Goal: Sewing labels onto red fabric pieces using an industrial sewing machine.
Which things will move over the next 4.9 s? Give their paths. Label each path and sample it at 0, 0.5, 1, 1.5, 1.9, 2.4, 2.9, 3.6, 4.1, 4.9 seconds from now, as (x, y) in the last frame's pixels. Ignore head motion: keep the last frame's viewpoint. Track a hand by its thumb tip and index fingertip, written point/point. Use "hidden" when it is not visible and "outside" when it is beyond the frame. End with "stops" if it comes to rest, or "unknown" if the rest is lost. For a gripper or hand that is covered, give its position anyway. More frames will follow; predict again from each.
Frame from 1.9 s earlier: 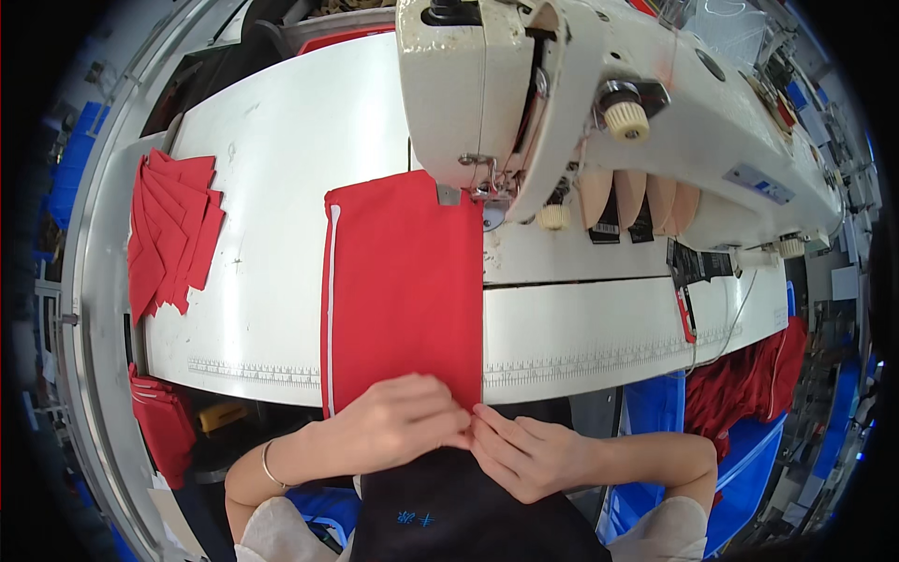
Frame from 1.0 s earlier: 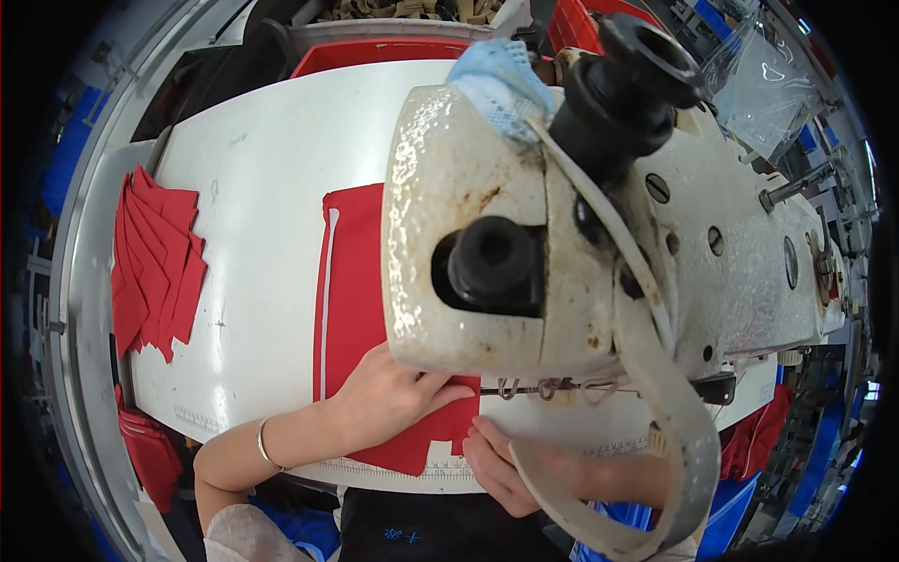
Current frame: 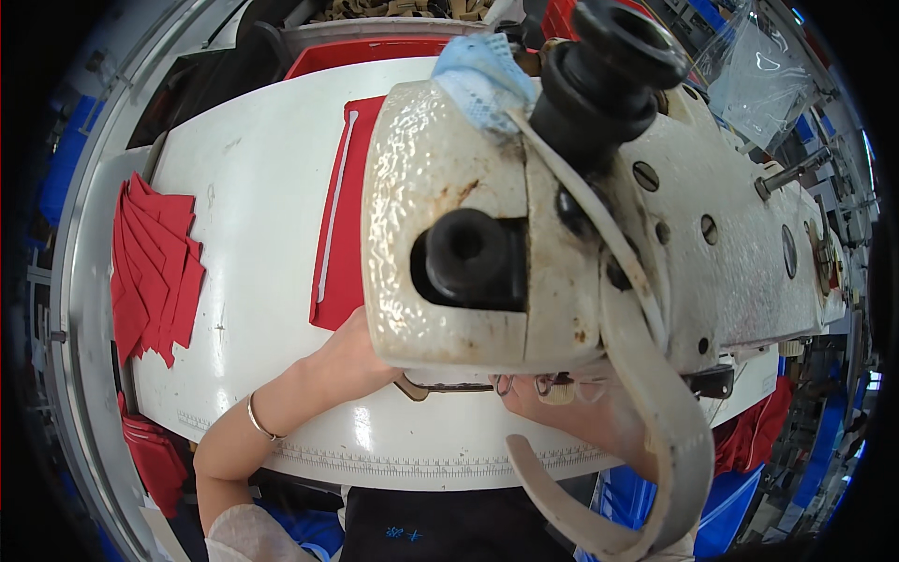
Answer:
red fabric pouch with white stripe: (348, 225) (342, 206) (366, 222) (306, 377) (323, 381) (323, 377) (323, 376) (321, 345) (318, 341) (338, 326)
left hand: (423, 347)/(438, 329) (399, 321)/(423, 307) (377, 234)/(365, 189) (411, 342)/(404, 324) (438, 357)/(434, 327) (439, 356)/(436, 335) (442, 354)/(440, 330) (429, 350)/(441, 336) (430, 342)/(441, 330) (443, 408)/(436, 393)
right hand: (532, 361)/(530, 354) (492, 380)/(487, 351) (495, 377)/(482, 351) (451, 454)/(430, 423) (480, 406)/(464, 385) (483, 415)/(469, 393) (486, 414)/(466, 389) (488, 383)/(467, 351) (494, 370)/(467, 347) (470, 388)/(457, 380)

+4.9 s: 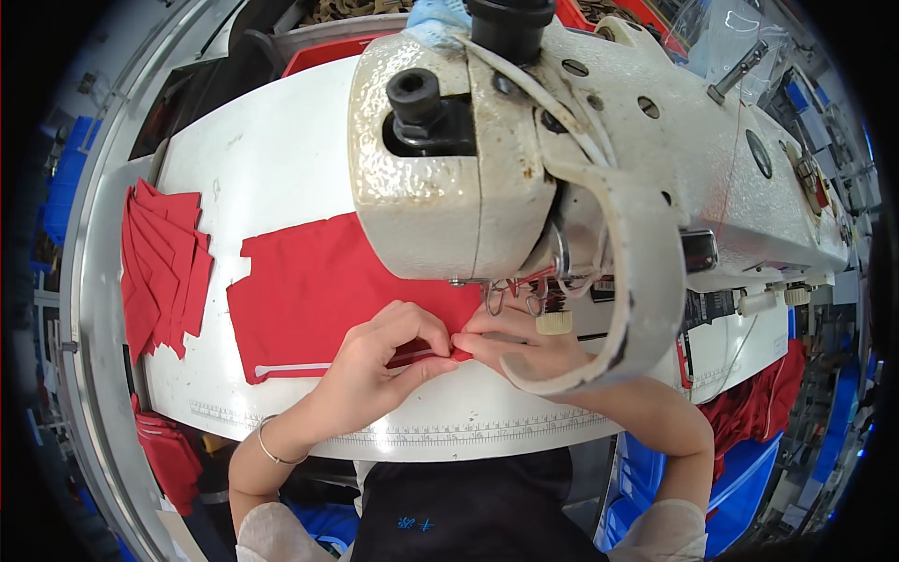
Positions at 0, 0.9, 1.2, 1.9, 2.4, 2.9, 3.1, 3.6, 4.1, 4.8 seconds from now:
red fabric pouch with white stripe: (344, 295) (347, 311) (352, 317) (346, 317) (300, 295) (281, 279) (278, 280) (273, 281) (279, 274) (304, 260)
left hand: (450, 371)/(442, 356) (432, 370)/(445, 354) (431, 379)/(438, 364) (440, 384)/(449, 370) (431, 323)/(441, 308) (419, 327)/(434, 311) (413, 337)/(436, 315) (415, 328)/(437, 307) (407, 312)/(423, 301) (415, 286)/(429, 276)
right hand: (478, 353)/(463, 343) (482, 356)/(476, 347) (482, 354)/(479, 344) (514, 400)/(513, 388) (503, 339)/(483, 323) (490, 355)/(478, 333) (494, 363)/(481, 334) (503, 338)/(502, 325) (503, 343)/(502, 327) (515, 322)/(512, 309)

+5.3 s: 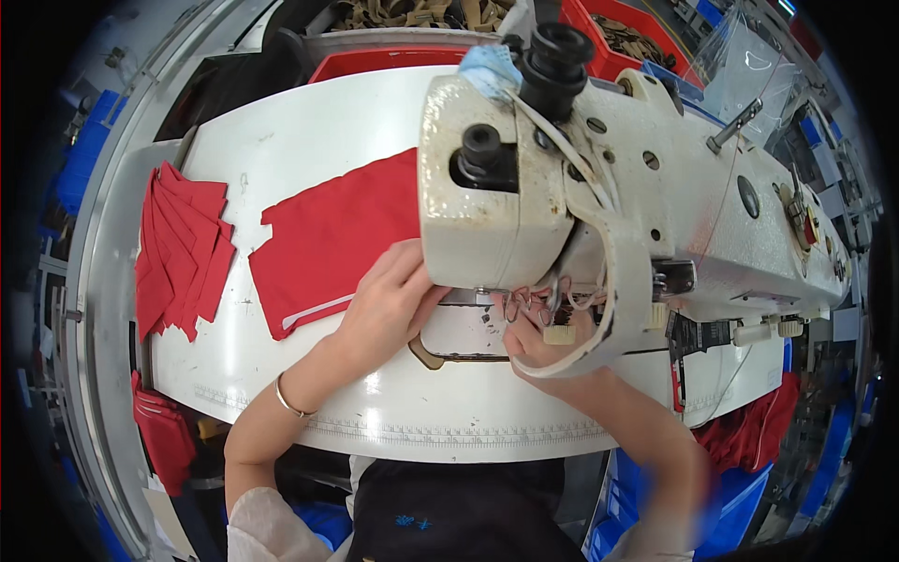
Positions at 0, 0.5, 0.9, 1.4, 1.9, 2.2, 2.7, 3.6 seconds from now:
red fabric pouch with white stripe: (351, 236) (352, 351) (319, 351) (336, 441) (381, 541) (386, 546) (381, 561) (370, 355)
left hand: (431, 292)/(445, 274) (347, 427)/(360, 419) (362, 412)/(362, 394) (371, 454)/(357, 376) (383, 516)/(365, 479) (380, 515)/(381, 485) (358, 526)/(363, 511) (456, 336)/(458, 326)
right hand: (520, 330)/(506, 312) (403, 440)/(385, 406) (339, 404)/(332, 378) (418, 452)/(421, 426) (426, 508)/(438, 494) (443, 522)/(450, 512) (442, 541)/(439, 538) (474, 411)/(459, 388)

